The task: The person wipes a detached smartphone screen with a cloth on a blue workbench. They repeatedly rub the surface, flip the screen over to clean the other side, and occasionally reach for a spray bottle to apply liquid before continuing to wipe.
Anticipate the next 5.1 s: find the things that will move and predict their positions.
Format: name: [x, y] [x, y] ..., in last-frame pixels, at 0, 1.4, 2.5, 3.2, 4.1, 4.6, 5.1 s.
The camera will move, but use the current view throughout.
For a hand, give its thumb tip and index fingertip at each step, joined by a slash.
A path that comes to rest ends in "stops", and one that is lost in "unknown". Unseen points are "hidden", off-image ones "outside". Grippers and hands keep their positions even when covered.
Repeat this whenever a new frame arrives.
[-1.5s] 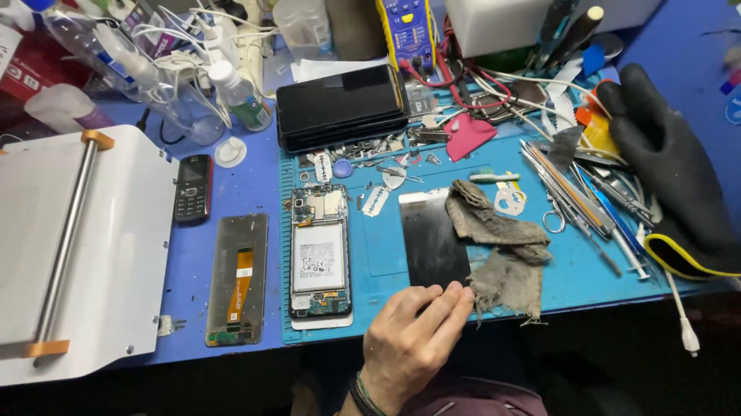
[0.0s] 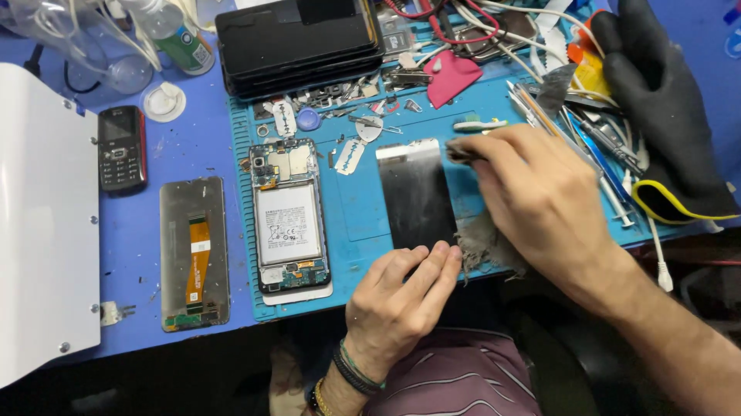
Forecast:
grey frayed cloth: [484, 225] [430, 180] [432, 176] [438, 172] [441, 187] [500, 244] [485, 315]
left hand: [444, 266]/[455, 249] [440, 263]/[446, 246] [443, 267]/[450, 251] [443, 266]/[447, 251] [442, 267]/[452, 253] [447, 274]/[458, 255] [489, 349]/[482, 309]
right hand: [478, 164]/[463, 138] [437, 171]/[399, 153] [437, 163]/[410, 147] [449, 153]/[418, 141] [460, 187]/[427, 167] [525, 254]/[490, 232] [501, 312]/[499, 293]

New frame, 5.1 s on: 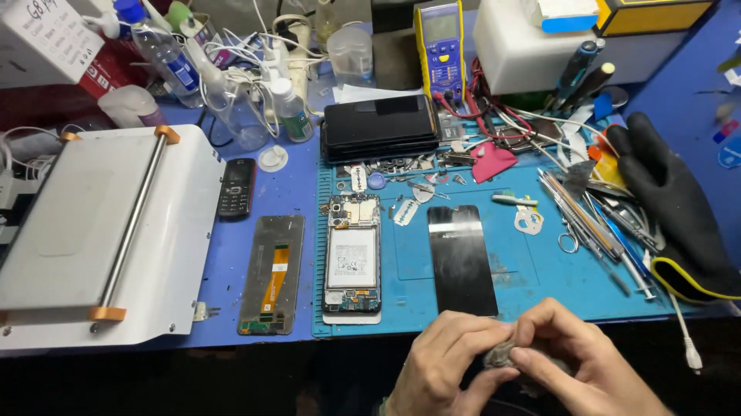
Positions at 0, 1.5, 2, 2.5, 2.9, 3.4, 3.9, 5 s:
grey frayed cloth: [509, 356] outside outside outside [338, 411] [340, 406] [355, 395] [536, 326]
clear plastic spray bottle: [240, 113] hidden outside outside [375, 335] [218, 117] hidden hidden
left hand: [513, 373]/[506, 334] outside outside/[323, 399] outside/[329, 386] [316, 399]/[339, 389] [328, 390]/[334, 382] [346, 387]/[336, 369] [525, 344]/[533, 337]

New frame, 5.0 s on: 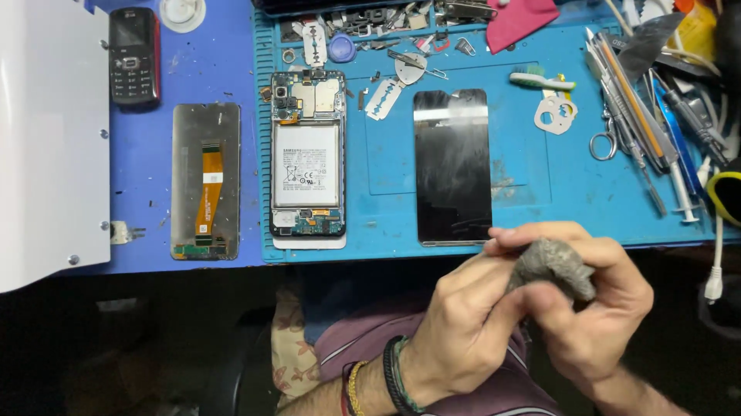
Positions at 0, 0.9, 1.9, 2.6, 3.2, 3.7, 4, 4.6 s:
grey frayed cloth: [552, 269] [478, 117] [470, 108] [469, 104] [454, 145] [474, 160] [490, 163] [495, 159]
left hand: [533, 294]/[545, 284] [478, 234]/[488, 207] [477, 234]/[492, 208] stops
right hand: [531, 297]/[548, 261] [500, 147]/[474, 118] [492, 128]/[460, 110] [486, 120]/[460, 105] [469, 181]/[444, 150] [489, 191]/[464, 160] [509, 196]/[488, 167] [518, 188]/[488, 152]

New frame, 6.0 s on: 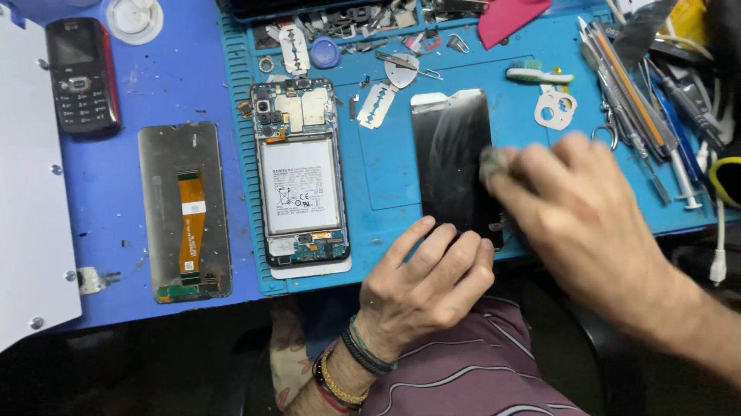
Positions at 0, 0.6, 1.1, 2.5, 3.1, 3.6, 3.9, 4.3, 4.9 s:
grey frayed cloth: [497, 165] [463, 204] [439, 191] [426, 101] [453, 146] [459, 156] [461, 163] [488, 121] [487, 199]
left hand: [475, 245]/[484, 246] [479, 255]/[477, 263] [473, 256]/[473, 262] [474, 246]/[485, 241] [484, 242]/[480, 257] [485, 241]/[479, 254] [485, 244]/[481, 257] [483, 245]/[489, 248] [481, 249]/[487, 252]
right hand: [512, 200]/[487, 163] [486, 247]/[456, 213] [464, 230]/[430, 201] [451, 119]/[419, 103] [485, 178]/[441, 150] [479, 194]/[448, 161] [492, 191]/[462, 160] [508, 148]/[481, 124] [494, 240]/[467, 205]

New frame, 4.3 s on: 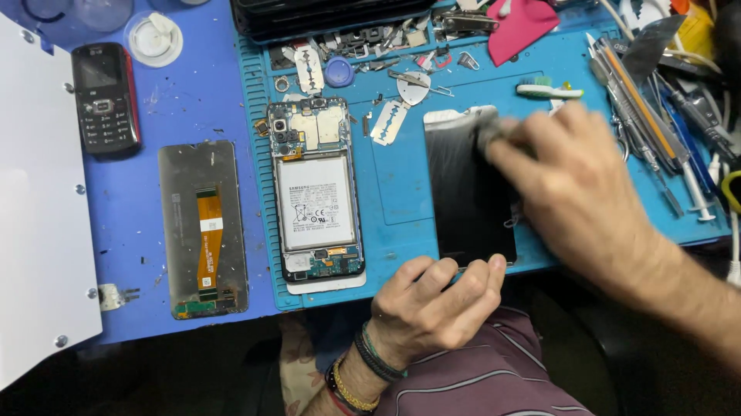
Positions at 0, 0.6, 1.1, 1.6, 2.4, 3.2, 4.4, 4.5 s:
grey frayed cloth: [492, 134] [493, 210] [480, 148] [483, 151] [495, 221] [505, 175] [515, 228] [505, 200]
left hand: [491, 255]/[497, 259] [490, 259]/[496, 262] [486, 259]/[499, 258] [489, 256]/[497, 260] [487, 262]/[488, 269] [484, 252]/[489, 264] [476, 271]/[495, 261] [472, 268]/[494, 261]
right hand: [513, 159]/[485, 137] [502, 251]/[474, 216] [493, 181]/[470, 154] [516, 179]/[474, 158] [515, 265]/[481, 227] [522, 215]/[497, 172] [541, 265]/[513, 228] [520, 232]/[503, 203]

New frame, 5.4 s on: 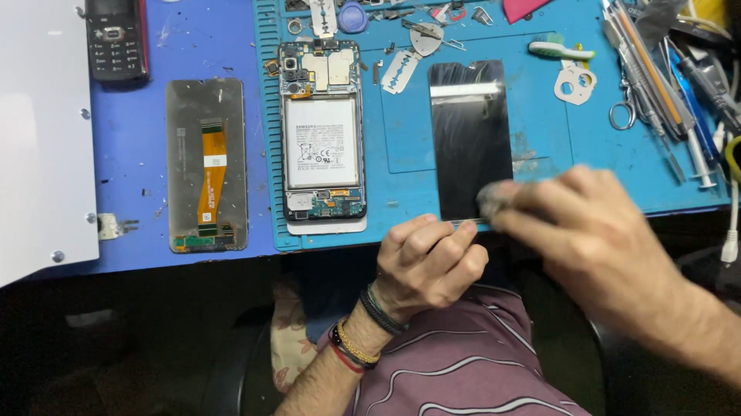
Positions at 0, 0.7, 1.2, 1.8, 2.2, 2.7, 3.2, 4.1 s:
grey frayed cloth: [494, 199] [510, 208] [467, 187] [450, 193] [448, 167] [425, 112] [442, 184] [442, 117]
right hand: [520, 241]/[493, 211] [551, 238]/[505, 213] [489, 219]/[465, 194] [475, 208]/[442, 185] [465, 196]/[437, 170] [438, 134]/[419, 117] [462, 220]/[433, 188] [464, 146]/[434, 120]

